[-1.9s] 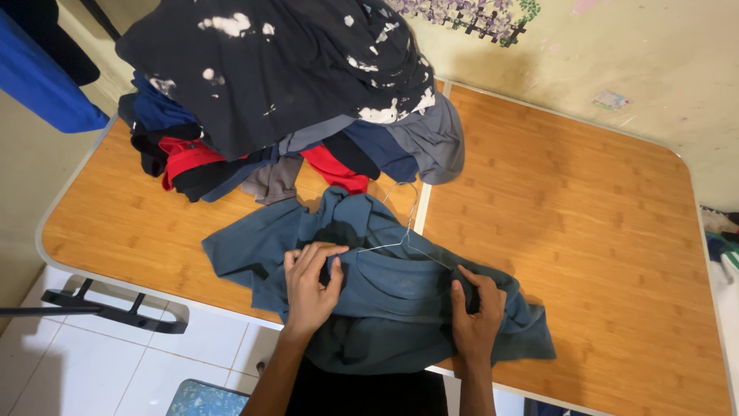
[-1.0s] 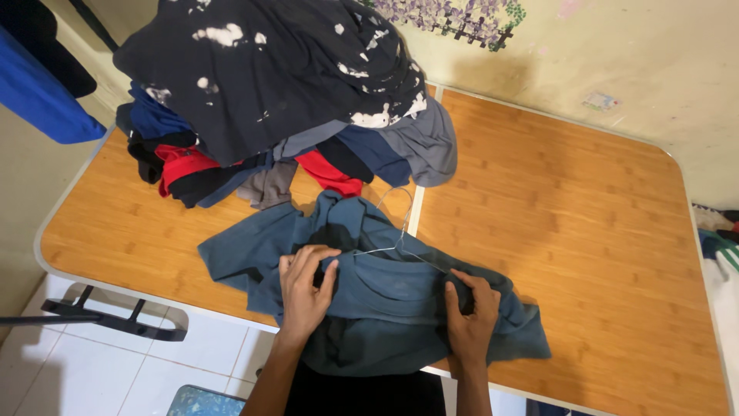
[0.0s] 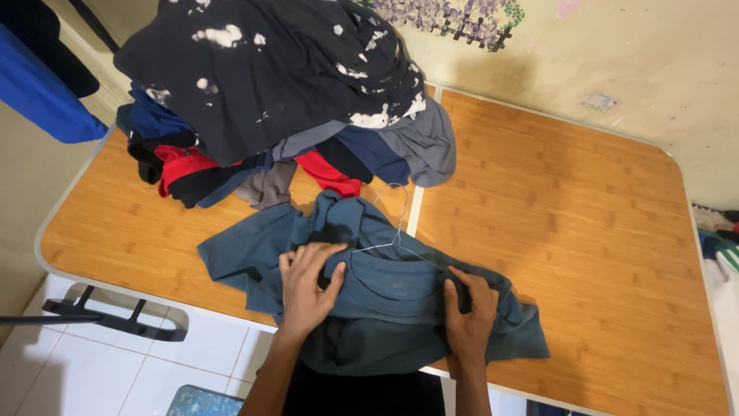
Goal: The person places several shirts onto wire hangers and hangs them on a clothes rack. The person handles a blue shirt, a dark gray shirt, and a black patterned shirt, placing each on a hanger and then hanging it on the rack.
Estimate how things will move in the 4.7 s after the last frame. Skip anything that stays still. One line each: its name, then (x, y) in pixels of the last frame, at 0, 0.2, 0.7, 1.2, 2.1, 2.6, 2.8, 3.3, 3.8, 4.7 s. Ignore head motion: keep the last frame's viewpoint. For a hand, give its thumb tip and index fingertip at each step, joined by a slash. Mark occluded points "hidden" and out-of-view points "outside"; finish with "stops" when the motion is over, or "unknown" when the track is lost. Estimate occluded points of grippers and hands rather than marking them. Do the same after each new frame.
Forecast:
wire hanger: (396, 243) (394, 246) (394, 251) (396, 257) (399, 249) (401, 256) (397, 248) (397, 246) (400, 241) (380, 220)
left hand: (345, 265)/(340, 251) (346, 264)/(343, 254) (342, 264)/(337, 262) (349, 264)/(336, 266) (346, 262)/(340, 254) (345, 263)/(340, 255) (345, 263)/(340, 255) (343, 261)/(338, 255) (342, 254)/(335, 245) (324, 251)/(319, 244)
right hand: (446, 285)/(451, 272) (443, 282)/(450, 270) (429, 284)/(435, 265) (427, 283)/(436, 269) (434, 279)/(442, 266) (438, 283)/(444, 274) (447, 281)/(453, 272) (460, 281)/(467, 268) (448, 275)/(460, 261) (399, 263)/(411, 262)

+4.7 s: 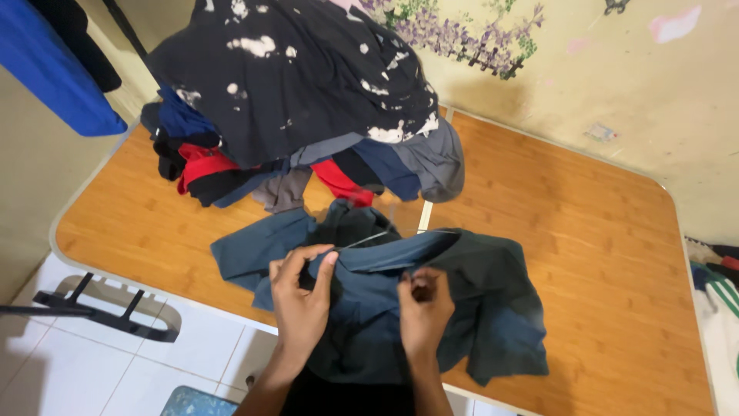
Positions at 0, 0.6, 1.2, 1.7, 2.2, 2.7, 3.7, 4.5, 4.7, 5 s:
dark blue-gray T-shirt: (381, 298) (389, 301) (378, 297) (375, 285) (374, 301) (369, 300) (367, 288) (369, 303) (368, 300) (369, 292)
wire hanger: (389, 231) (405, 230) (405, 216) (439, 208) (392, 220) (353, 209) (361, 215) (366, 223) (365, 223) (378, 212)
left hand: (335, 257)/(330, 250) (346, 243)/(335, 230) (289, 243)/(285, 240) (234, 231)/(223, 224) (305, 245)/(282, 223) (299, 249)/(286, 257) (306, 250)/(285, 254) (304, 260)/(290, 261) (299, 263)/(290, 256) (285, 250)/(278, 249)
right hand: (402, 276)/(414, 276) (461, 249)/(470, 235) (460, 247)/(460, 239) (505, 233)/(505, 234) (479, 243)/(484, 237) (406, 254)/(418, 223) (413, 231)/(424, 222) (427, 237)/(442, 237) (430, 234)/(445, 236) (440, 229)/(453, 232)

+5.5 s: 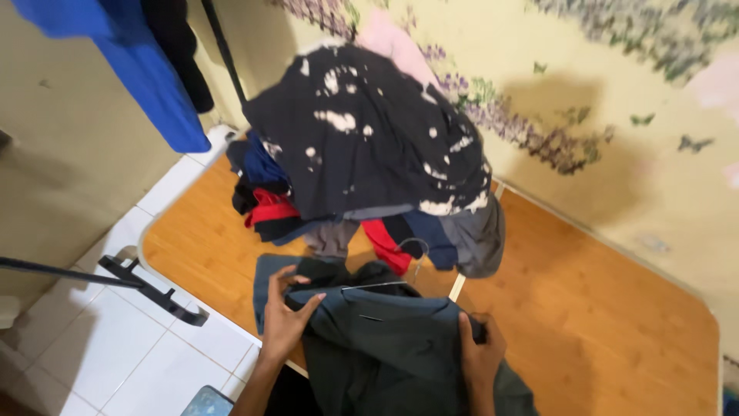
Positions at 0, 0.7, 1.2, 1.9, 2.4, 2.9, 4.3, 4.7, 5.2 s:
dark blue-gray T-shirt: (387, 352) (283, 237) hidden hidden hidden hidden hidden hidden hidden
wire hanger: (410, 283) (350, 158) outside hidden hidden hidden hidden hidden hidden
left hand: (319, 293)/(298, 270) (140, 171)/(149, 154) outside outside unknown
right hand: (463, 315)/(469, 318) (475, 292)/(473, 292) (358, 226)/(360, 221) outside outside outside unknown

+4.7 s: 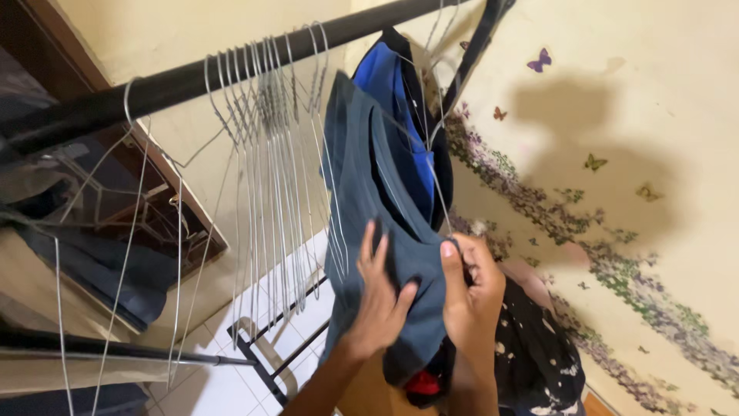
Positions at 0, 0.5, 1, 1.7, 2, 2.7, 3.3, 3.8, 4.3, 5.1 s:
dark blue-gray T-shirt: (381, 231) (380, 182) (380, 184) (380, 180) (384, 175) (389, 178) (387, 191) (389, 301) stops
wire hanger: (428, 148) (419, 83) (417, 82) (417, 60) (425, 62) (426, 53) (426, 53) (426, 53) hidden hidden
left hand: (413, 281)/(384, 230) (386, 286)/(368, 263) (379, 281)/(366, 263) (374, 273)/(367, 262) (372, 272)/(367, 262) (396, 295)/(399, 277) (375, 311)/(377, 309) (378, 329)/(379, 331) outside outside
right hand: (449, 247)/(443, 243) (426, 172)/(421, 176) (427, 174)/(421, 175) (426, 140)/(420, 141) (426, 166)/(429, 163) (408, 259)/(410, 256) (401, 315)/(393, 311) (387, 353)/(381, 342) outside outside

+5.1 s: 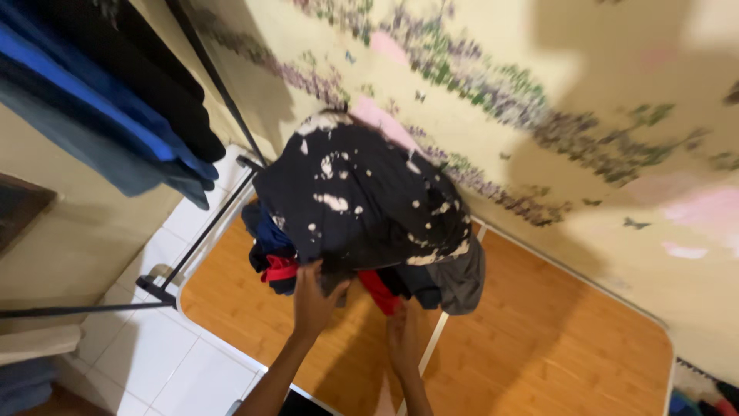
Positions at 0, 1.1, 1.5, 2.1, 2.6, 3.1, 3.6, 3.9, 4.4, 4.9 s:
black shirt with white blotches: (364, 199) (368, 207) (360, 215) (356, 217) (350, 214) (360, 217) (356, 219) (354, 213) (352, 217) (355, 223)
left hand: (348, 281)/(319, 258) (319, 297)/(315, 288) (315, 306)/(304, 297) (315, 300)/(310, 293) (309, 300)/(309, 302) (313, 295)/(304, 288) (309, 297)/(300, 293) (306, 290)/(295, 299) (299, 301)/(303, 291) (305, 302)/(300, 287)
right hand: (391, 317)/(402, 297) (388, 293)/(392, 297) (396, 302)/(394, 310) (391, 305)/(395, 314) (389, 301)/(407, 286) (401, 305)/(389, 297) (404, 306)/(405, 287) (402, 302)/(396, 295) (396, 307)/(402, 314) (402, 301)/(419, 297)

